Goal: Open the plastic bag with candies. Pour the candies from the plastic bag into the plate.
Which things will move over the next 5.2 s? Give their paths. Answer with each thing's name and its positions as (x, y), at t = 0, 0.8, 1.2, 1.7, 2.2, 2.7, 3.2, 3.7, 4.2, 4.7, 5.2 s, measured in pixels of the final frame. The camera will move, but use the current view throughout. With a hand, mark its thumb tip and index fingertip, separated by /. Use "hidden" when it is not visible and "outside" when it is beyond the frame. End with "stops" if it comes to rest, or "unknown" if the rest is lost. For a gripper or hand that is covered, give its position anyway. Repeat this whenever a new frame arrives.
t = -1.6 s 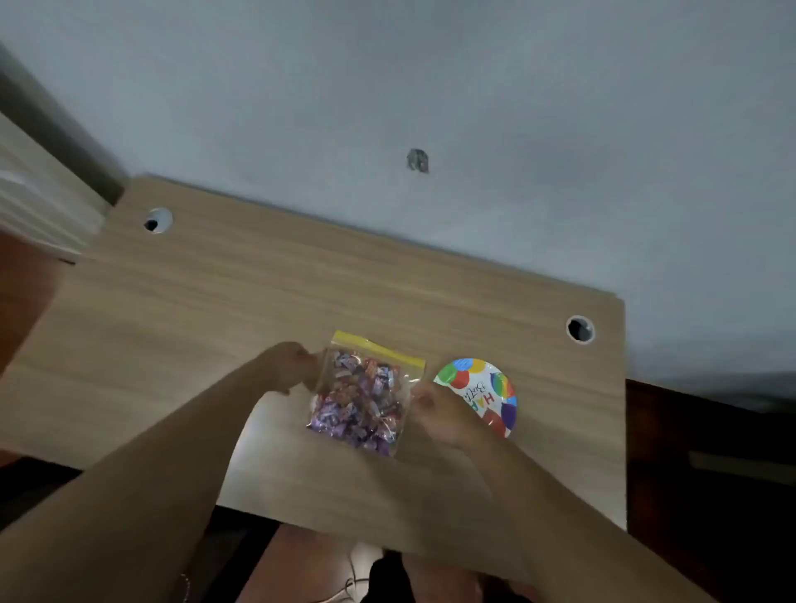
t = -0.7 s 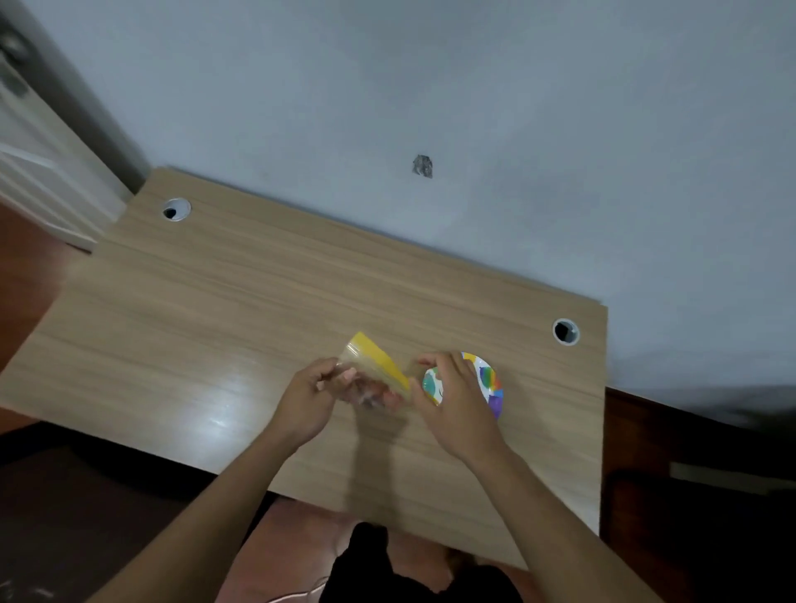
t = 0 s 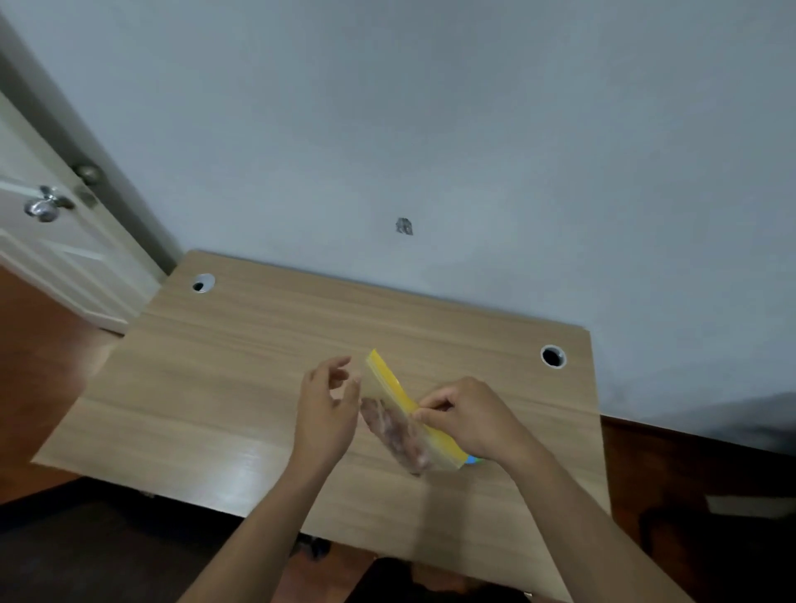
clear zip bag of candies with yellow seal: (405, 420) (441, 410) (442, 417) (462, 423) (464, 411) (473, 420) (476, 446) (470, 457) (469, 462) (464, 463) (459, 466)
left hand: (352, 377)/(350, 361) (432, 409)/(440, 422) (397, 398)/(397, 413) (387, 421)/(395, 409) (431, 408)/(440, 419) (449, 411)/(464, 419) (453, 435)/(458, 444) (455, 445)/(456, 463) (449, 454)/(452, 463) (447, 455)/(446, 467) (439, 447)/(442, 459)
right hand: (417, 413)/(424, 419) (446, 411)/(463, 422) (487, 390)/(501, 400) (481, 378)/(490, 385) (539, 355)/(508, 367) (501, 426)/(486, 428) (491, 456)/(485, 453) (484, 465)/(485, 478) (482, 476)/(484, 478) (486, 479)/(489, 488) (477, 462)/(489, 486)

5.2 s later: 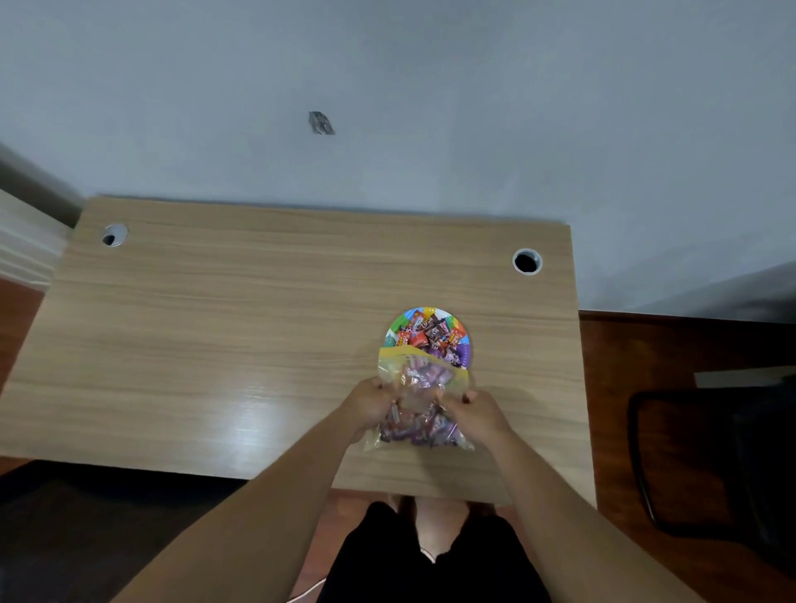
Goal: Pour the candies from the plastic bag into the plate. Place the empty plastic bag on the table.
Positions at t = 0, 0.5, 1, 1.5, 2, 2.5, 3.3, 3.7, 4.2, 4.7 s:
clear zip bag of candies with yellow seal: (420, 399) (423, 400) (422, 391) (423, 383) (421, 386) (420, 356) (419, 282) (396, 293) (386, 290) (382, 296)
left hand: (395, 384)/(403, 394) (394, 394)/(401, 395) (398, 381)/(404, 389) (397, 375)/(405, 385) (396, 377)/(400, 390) (374, 328)/(385, 344) (354, 256)/(357, 252) (351, 258)/(349, 256) (356, 261)/(355, 260) (345, 254)/(341, 261)
right hand: (439, 393)/(452, 416) (439, 391)/(448, 389) (446, 377)/(450, 374) (449, 370)/(454, 376) (447, 376)/(449, 381) (462, 349)/(457, 373) (461, 309)/(472, 320) (390, 306)/(408, 262) (363, 262)/(369, 262) (360, 266)/(384, 275)

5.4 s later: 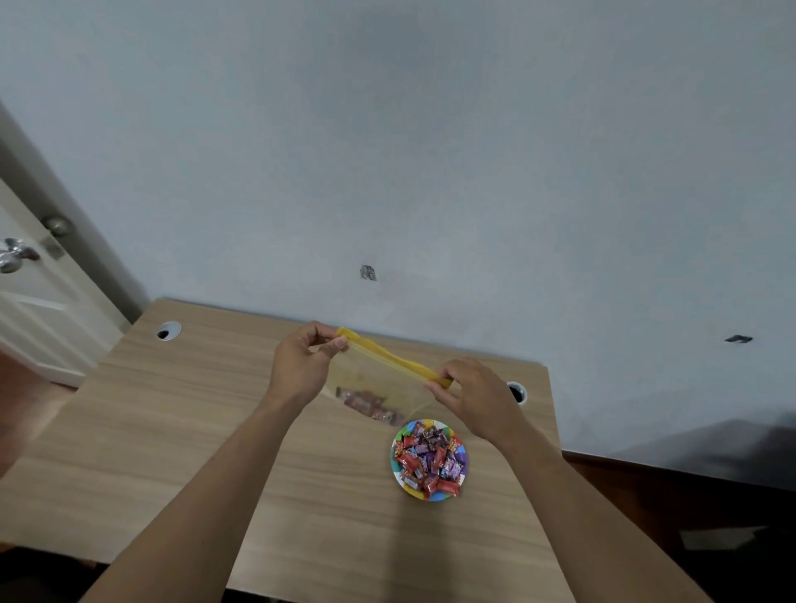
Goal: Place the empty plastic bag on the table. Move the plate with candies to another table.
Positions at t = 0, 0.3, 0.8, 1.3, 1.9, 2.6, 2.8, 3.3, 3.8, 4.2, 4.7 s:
clear zip bag of candies with yellow seal: (381, 380) (372, 383) (333, 433) (322, 423) stops
colorful birthday paper plate: (429, 460) (429, 460) (429, 460) (429, 460) (429, 460) (430, 455) (428, 458) (429, 459) (443, 462) (478, 488) outside
left hand: (341, 342)/(341, 344) (327, 351)/(328, 352) (282, 407)/(286, 411) (268, 416)/(269, 403) (369, 446)/(372, 443) (394, 452)/(392, 455) (392, 456)/(393, 460) (389, 459)/(393, 463) (399, 453)/(402, 456) (430, 468)/(438, 474) (536, 585)/(542, 593)
right hand: (428, 382)/(442, 390) (419, 388)/(442, 394) (372, 425)/(387, 427) (397, 429)/(391, 424) (479, 485)/(478, 483) (467, 476)/(466, 477) (465, 474)/(464, 474) (466, 475)/(469, 476) (487, 486)/(486, 488) (525, 521)/(523, 524) outside

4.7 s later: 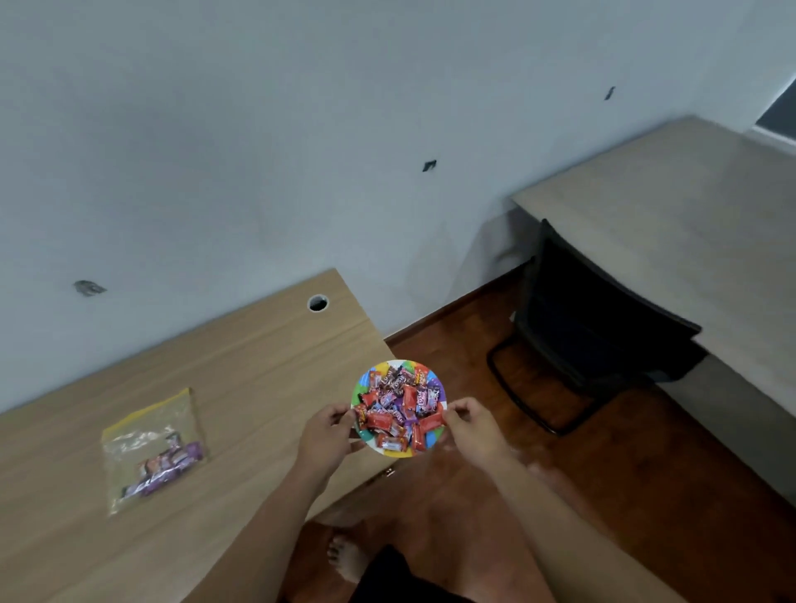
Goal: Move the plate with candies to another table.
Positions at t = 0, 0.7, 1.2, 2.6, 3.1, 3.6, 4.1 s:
colorful birthday paper plate: (399, 408) (626, 468) outside outside outside outside outside
left hand: (350, 413)/(358, 415) (621, 463)/(619, 461) outside outside outside outside outside
right hand: (446, 412)/(446, 416) (758, 528)/(748, 538) outside outside outside outside outside

